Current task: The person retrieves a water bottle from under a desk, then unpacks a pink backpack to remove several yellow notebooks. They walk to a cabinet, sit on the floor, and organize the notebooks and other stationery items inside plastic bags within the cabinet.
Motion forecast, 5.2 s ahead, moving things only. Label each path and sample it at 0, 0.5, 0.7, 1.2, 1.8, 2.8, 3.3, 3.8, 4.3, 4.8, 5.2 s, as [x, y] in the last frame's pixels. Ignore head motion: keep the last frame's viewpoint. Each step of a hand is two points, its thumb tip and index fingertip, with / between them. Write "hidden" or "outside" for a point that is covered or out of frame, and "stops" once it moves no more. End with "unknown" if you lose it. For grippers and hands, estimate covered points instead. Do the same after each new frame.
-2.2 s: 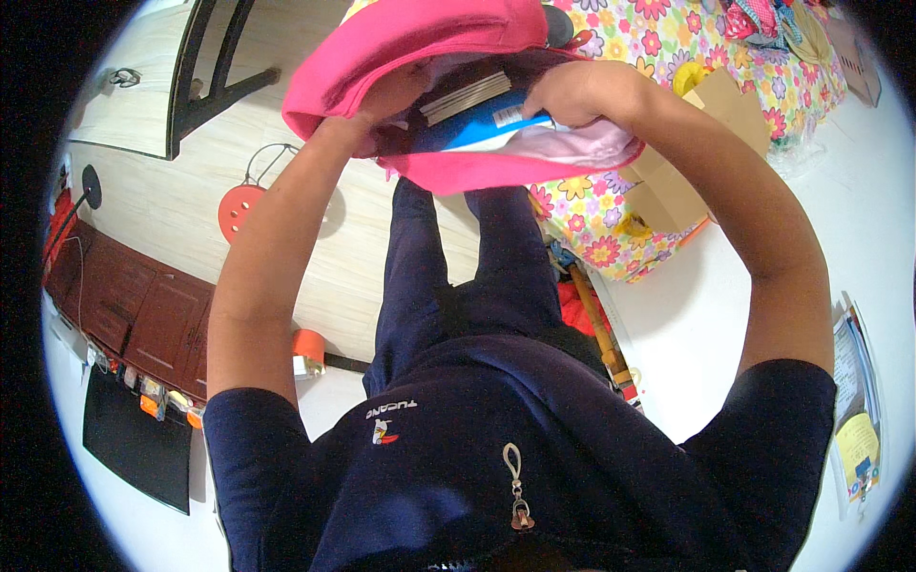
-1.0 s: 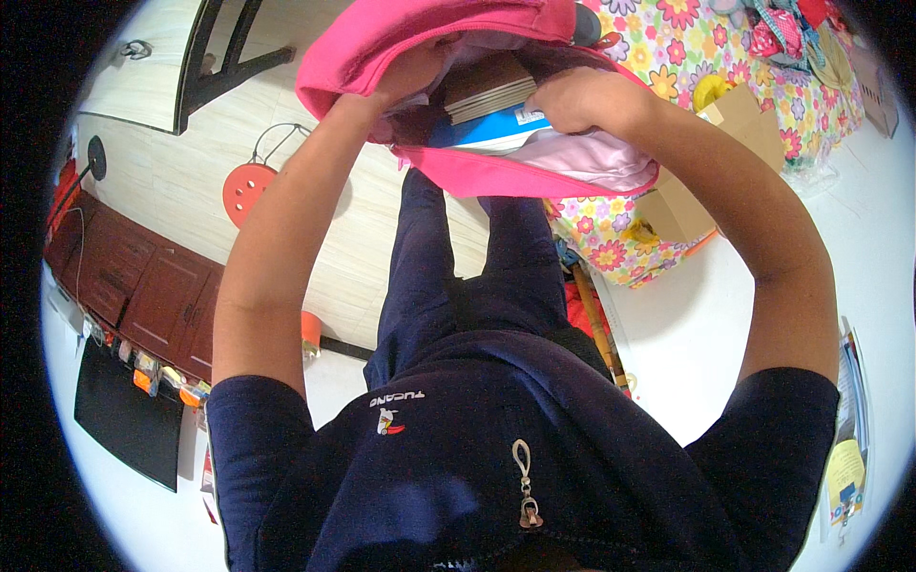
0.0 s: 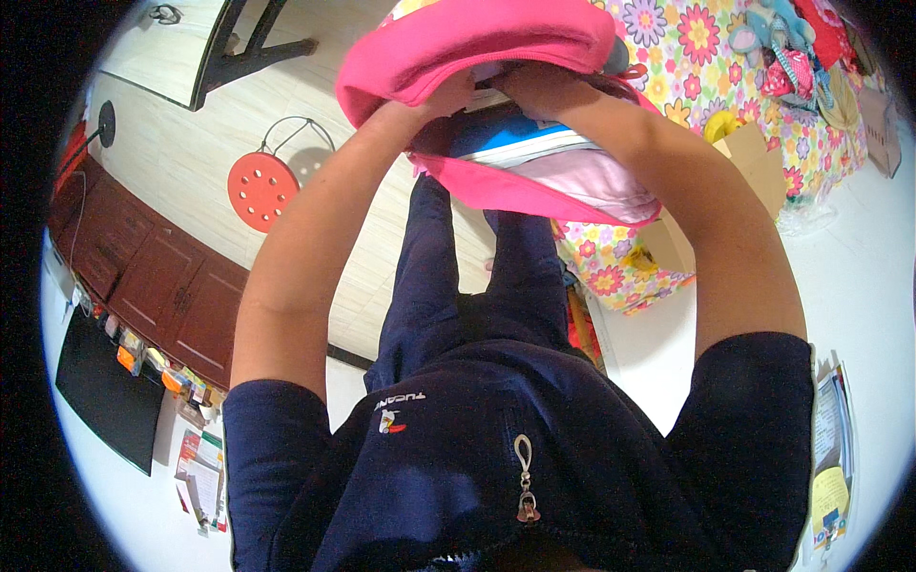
pink backpack: [490, 97] [496, 76] [495, 72] [461, 158] stops
stack of yellow character notebooks: [487, 97] [541, 136] [575, 191] [581, 420] outside outside outside outside [512, 571] [511, 548] [522, 540]
left hand: [478, 73]/[488, 50] [501, 69]/[503, 52] [479, 67]/[489, 56] [624, 342]/[641, 219] [514, 409]/[597, 416] [472, 387]/[476, 337] [479, 405]/[511, 389] [482, 391]/[524, 403] [479, 375]/[524, 393] [484, 373]/[506, 351] [491, 373]/[553, 401]
right hand: [496, 69]/[485, 56] [609, 137]/[598, 123] [698, 198]/[676, 156] [636, 386]/[633, 385] [659, 462]/[701, 525] [621, 452]/[612, 486] [610, 435]/[616, 480] [622, 425]/[621, 471] [634, 435]/[618, 463] [635, 410]/[625, 450] [621, 400]/[629, 448]

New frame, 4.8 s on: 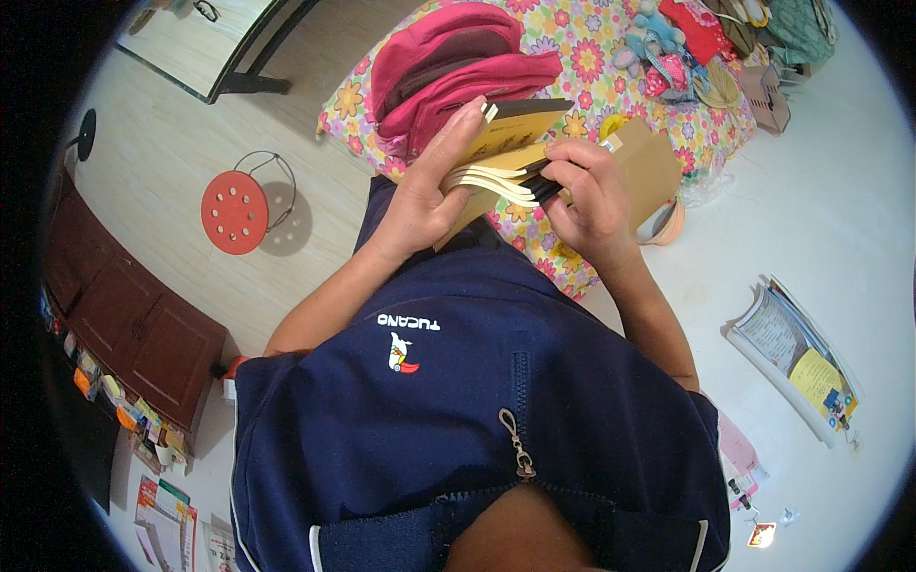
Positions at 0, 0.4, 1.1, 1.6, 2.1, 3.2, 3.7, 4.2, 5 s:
pink backpack: [455, 71] [455, 71] [455, 71] [455, 71] [455, 71] [429, 43] [425, 32] [422, 35] [544, 94]
stack of yellow character notebooks: [504, 157] [509, 156] [513, 153] [511, 155] [492, 162] [489, 187] [488, 160] stops
left hand: [462, 187]/[480, 113] [467, 182]/[505, 155] [472, 179]/[501, 164] [473, 181]/[499, 163] [470, 168]/[475, 112] [410, 21]/[414, 22] [453, 64]/[443, 42] [462, 82]/[452, 57] [448, 80]/[445, 72]
right hand: [558, 186]/[554, 172] [549, 187]/[554, 165] [538, 176]/[546, 148] [528, 178]/[542, 143] [532, 145]/[571, 85] [505, 200]/[507, 192] [519, 157]/[532, 158] outside [615, 115]/[613, 115]

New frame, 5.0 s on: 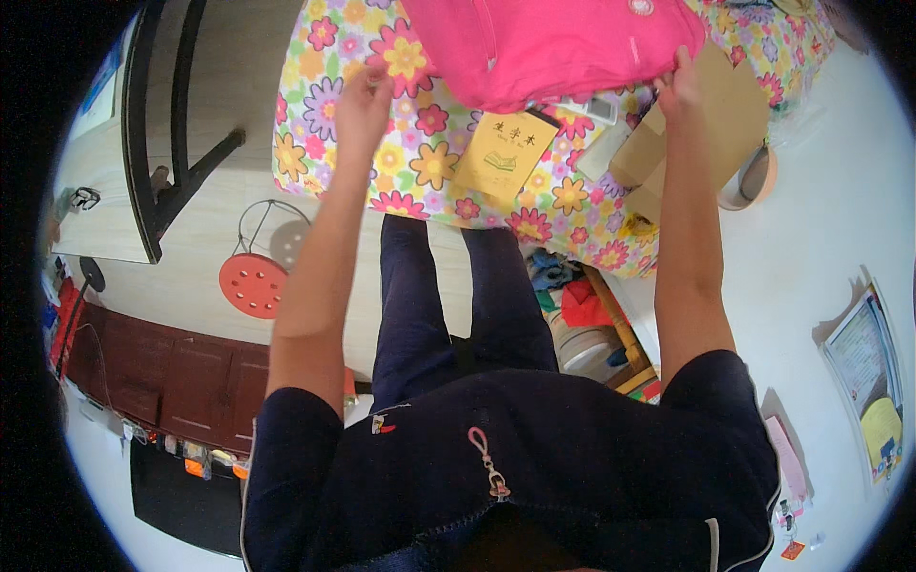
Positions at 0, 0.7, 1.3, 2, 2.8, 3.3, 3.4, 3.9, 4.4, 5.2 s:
pink backpack: [551, 43] [529, 19] stops
stack of yellow character notebooks: [505, 152] [462, 179] [394, 163] [414, 256] [380, 243] [367, 223] [362, 232] [347, 205] [363, 216] [370, 220]
yellow character notebook: hidden hidden hidden [369, 200] [402, 158] [411, 276] [396, 269] [384, 235] [377, 220] [379, 220]
yellow character notebook: hidden hidden hidden hidden hidden [386, 167] [386, 167] [386, 167] [394, 162] [408, 172]
left hand: [389, 87]/[381, 73] [445, 184]/[439, 174] [403, 194]/[382, 176] [420, 268]/[414, 240] [384, 261]/[381, 241] [375, 267]/[384, 250] [369, 273]/[379, 255] [362, 241]/[366, 227] [349, 226]/[356, 213] [348, 224]/[358, 210]
right hand: [673, 50]/[666, 46] [485, 170]/[486, 161] [403, 141]/[381, 113] [417, 245]/[412, 236] [398, 131]/[388, 112] [388, 229]/[382, 221] [381, 231]/[376, 224] [372, 192]/[367, 169] [391, 141]/[372, 115] [434, 156]/[445, 149]

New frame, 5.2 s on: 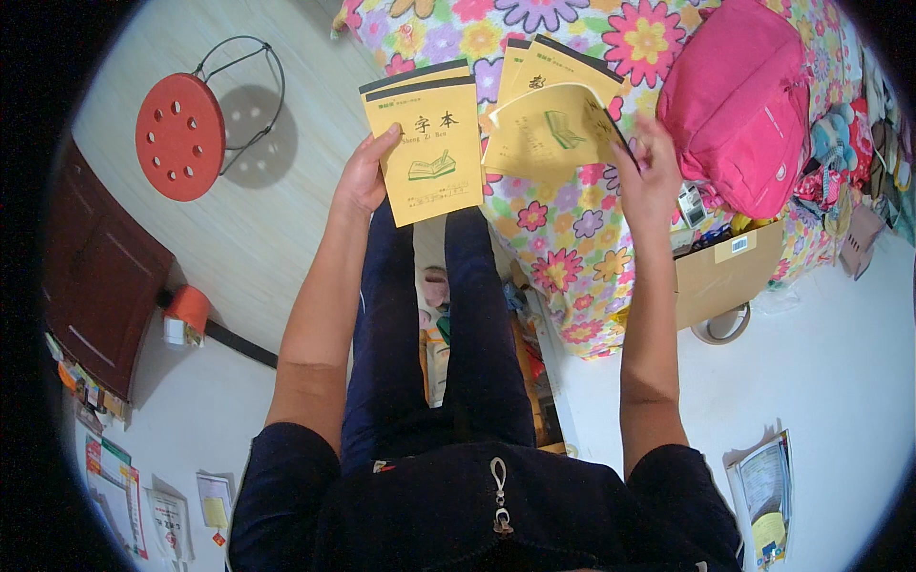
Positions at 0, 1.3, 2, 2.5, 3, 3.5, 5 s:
stack of yellow character notebooks: [424, 143] [426, 127] [423, 93] [422, 91] [421, 89] [419, 90] [411, 91]
stack of yellow math notebooks: [527, 79] [527, 79] [527, 79] [527, 79] [527, 79] [527, 79] [545, 118]
yellow character notebook: [555, 134] [436, 158] hidden hidden hidden hidden hidden
yellow math notebook: [565, 79] [562, 149] [437, 170] [438, 173] [440, 172] hidden hidden
yellow math notebook: hidden [545, 100] [545, 100] [539, 115] [579, 204] [438, 166] [441, 171]
left hand: [395, 125]/[411, 119] [415, 150]/[411, 132] [358, 133]/[399, 124] [404, 137]/[410, 132] [404, 128]/[413, 130] [384, 126]/[405, 127] [392, 132]/[410, 129]
right hand: [610, 150]/[637, 157] [635, 169]/[642, 154] [528, 92]/[552, 66] [567, 87]/[586, 51] [629, 167]/[615, 151] [469, 120]/[468, 113] [576, 124]/[571, 110]

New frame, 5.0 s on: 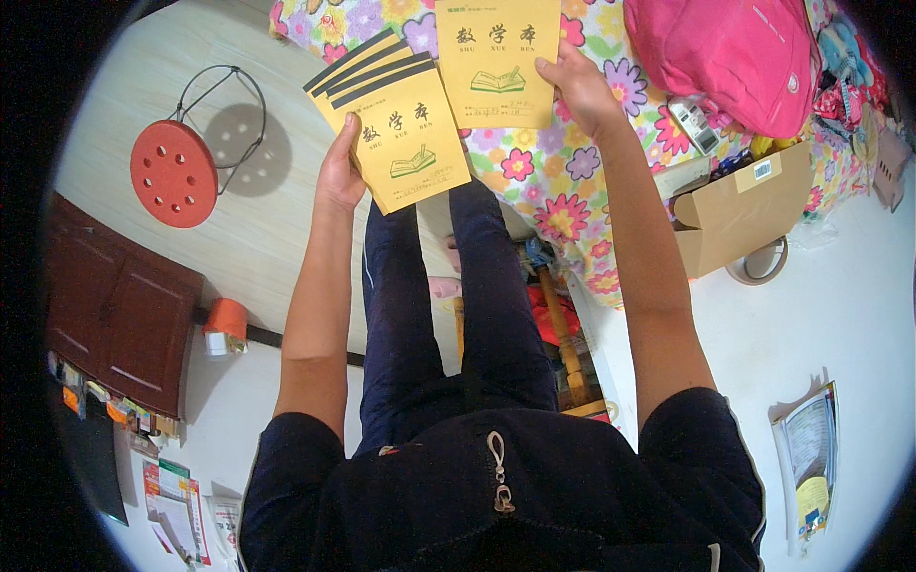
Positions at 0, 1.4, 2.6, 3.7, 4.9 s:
stack of yellow math notebooks: [498, 60] [493, 117] [493, 64] [421, 134] [460, 126]
left hand: [350, 116]/[372, 107] [348, 113]/[371, 107] [370, 125]/[373, 112] [356, 125]/[378, 112] [371, 131]/[384, 119]
right hand: [534, 58]/[528, 46] [537, 140]/[530, 123] [538, 85]/[543, 86] [470, 140]/[486, 121] [496, 124]/[496, 113]

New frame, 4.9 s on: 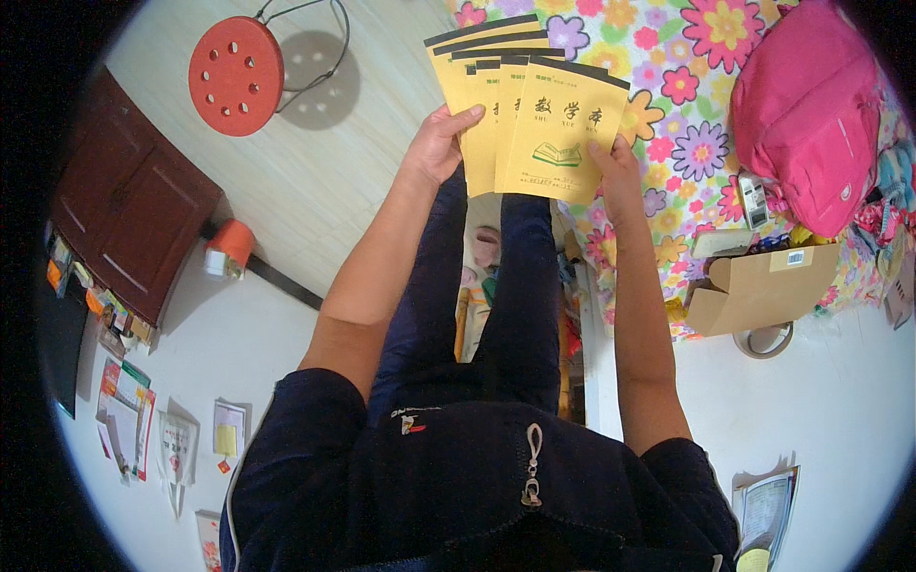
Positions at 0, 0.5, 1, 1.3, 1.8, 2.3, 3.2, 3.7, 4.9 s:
stack of yellow character notebooks: [479, 46] [489, 44] [491, 51] [492, 48] [495, 101] [576, 95] [576, 80] [587, 65] [592, 66]
stack of yellow math notebooks: [561, 132] [609, 136] [558, 135] [556, 138] [604, 155] [663, 141] stops
yellow character notebook: hidden hidden hidden hidden [504, 116] [577, 102] [577, 87] [587, 65] [592, 66]
left hand: [477, 104]/[488, 96] [469, 90]/[488, 91] [463, 90]/[488, 89] [463, 90]/[490, 89] [468, 95]/[491, 99] [550, 94]/[543, 71] [524, 89]/[507, 50] [581, 29]/outside [411, 291]/[418, 287]
right hand: [591, 142]/[592, 130] [632, 155]/[629, 140] [576, 153]/[577, 139] [573, 152]/[577, 137] [626, 183]/[621, 163] [673, 163]/[682, 152] [631, 164]/[629, 163] [567, 129]/[560, 128] [647, 236]/[648, 234]

